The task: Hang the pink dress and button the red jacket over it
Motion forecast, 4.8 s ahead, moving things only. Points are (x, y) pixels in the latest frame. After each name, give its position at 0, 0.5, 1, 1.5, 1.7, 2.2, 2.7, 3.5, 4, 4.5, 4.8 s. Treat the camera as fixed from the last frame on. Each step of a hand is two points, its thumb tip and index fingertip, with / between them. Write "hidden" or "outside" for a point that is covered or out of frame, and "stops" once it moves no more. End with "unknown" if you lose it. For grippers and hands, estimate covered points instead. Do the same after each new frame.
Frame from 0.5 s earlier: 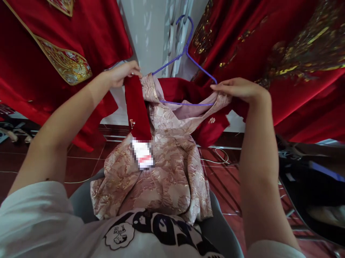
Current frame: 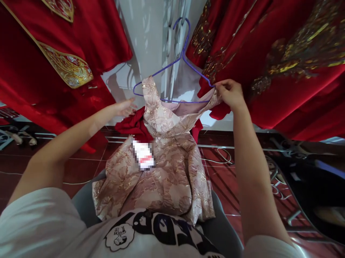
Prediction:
left hand: (137, 96)/(137, 106) (153, 81)/(152, 81) (143, 105)/(141, 108) (174, 110)/(174, 113) (173, 114)/(173, 117) (168, 114)/(171, 116) (176, 112)/(177, 117) (124, 94)/(124, 93) (147, 108)/(146, 105) (129, 86)/(125, 85) (145, 73)/(145, 74)
right hand: (218, 87)/(215, 86) (223, 89)/(217, 92) (215, 106)/(210, 110) (220, 97)/(217, 98) (224, 101)/(221, 102) (228, 103)/(225, 104) (211, 75)/(208, 80) (210, 76)/(208, 83) (210, 77)/(208, 84) (209, 78)/(208, 84) (206, 80)/(204, 87)

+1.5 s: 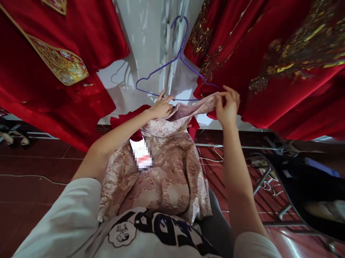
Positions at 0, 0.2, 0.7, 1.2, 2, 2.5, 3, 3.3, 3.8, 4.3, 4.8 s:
red jacket with flower buttons: (131, 120) (131, 120) (131, 120) (131, 120) (131, 120) (131, 120) (131, 120) (131, 120) (131, 120) (126, 111) (144, 99)
left hand: (172, 109)/(172, 112) (171, 113)/(171, 116) (166, 113)/(168, 115) (174, 111)/(175, 116) (120, 92)/(121, 92) (144, 107)/(144, 104) (126, 84)/(122, 83) (143, 71)/(143, 72) (132, 104)/(131, 104) (120, 89)/(118, 89) (162, 53)/(159, 55)
right hand: (218, 96)/(214, 97) (222, 100)/(218, 101) (225, 103)/(223, 103) (209, 74)/(206, 79) (208, 75)/(206, 82) (208, 76)/(206, 83) (207, 77)/(206, 82) (205, 79)/(202, 85) (202, 79)/(199, 87) (201, 80)/(199, 87) (197, 75)/(196, 85)

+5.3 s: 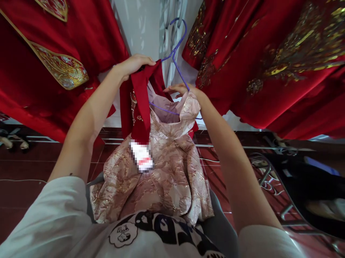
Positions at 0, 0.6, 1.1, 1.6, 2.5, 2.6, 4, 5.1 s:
red jacket with flower buttons: (143, 100) (147, 100) (156, 99) (161, 100) (168, 96) (168, 96) (168, 98) (167, 100)
left hand: (154, 66)/(155, 69) (159, 71)/(153, 76) (165, 73)/(158, 78) (165, 80)/(165, 78) (174, 93)/(171, 98) (172, 91)/(170, 97) (169, 107)/(168, 107) (167, 109)/(171, 107)
right hand: (166, 88)/(168, 92) (177, 87)/(181, 78) (216, 90)/(216, 90) (216, 88)/(210, 93) (172, 94)/(172, 99) (176, 92)/(171, 99) (171, 104)/(171, 101) (169, 113)/(175, 98)

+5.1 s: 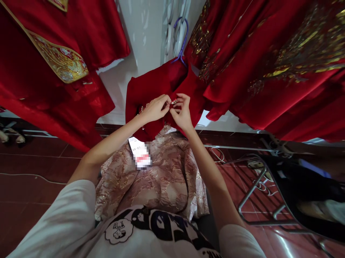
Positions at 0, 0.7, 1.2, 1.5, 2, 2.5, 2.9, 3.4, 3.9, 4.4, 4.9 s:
right hand: (168, 111)/(175, 96) (184, 118)/(177, 114) (159, 140)/(156, 133) (165, 128)/(169, 125) (167, 125)/(170, 124) (173, 123)/(177, 123) (164, 118)/(171, 119) (151, 108)/(154, 108) (151, 108)/(152, 108) (170, 125)/(168, 124) (158, 129)/(160, 130)

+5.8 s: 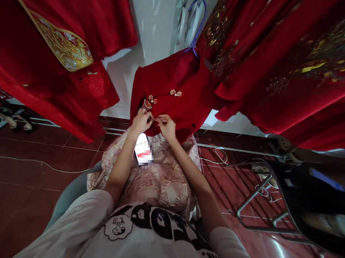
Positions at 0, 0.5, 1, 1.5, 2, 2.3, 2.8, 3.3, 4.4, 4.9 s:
left hand: (151, 120)/(153, 119) (152, 123)/(153, 121) (151, 124)/(154, 122) (151, 121)/(153, 118) (152, 123)/(154, 120) (154, 125)/(153, 123) (152, 126)/(153, 122) (152, 123)/(153, 123) (156, 105)/(159, 111) (156, 102)/(156, 104)
right hand: (158, 119)/(158, 117) (156, 120)/(157, 118) (155, 121)/(156, 120) (158, 122)/(156, 119) (163, 128)/(162, 122) (159, 130)/(160, 122) (157, 131)/(158, 124) (156, 133)/(156, 124) (166, 127)/(170, 123) (166, 129)/(169, 124)

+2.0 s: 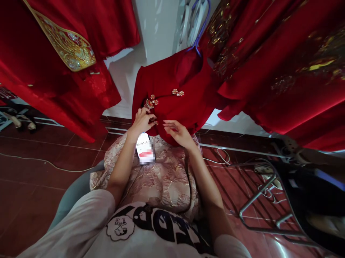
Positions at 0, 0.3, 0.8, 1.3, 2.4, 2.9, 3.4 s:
left hand: (154, 123)/(155, 119) (156, 125)/(155, 123) (153, 126)/(155, 122) (154, 123)/(155, 123) (158, 104)/(161, 110) (158, 101)/(158, 104) (181, 97)/(180, 91)
right hand: (165, 128)/(164, 122) (161, 130)/(162, 122) (159, 131)/(160, 124) (158, 132)/(158, 124) (168, 127)/(172, 122) (168, 128)/(171, 124) (172, 131)/(178, 129)

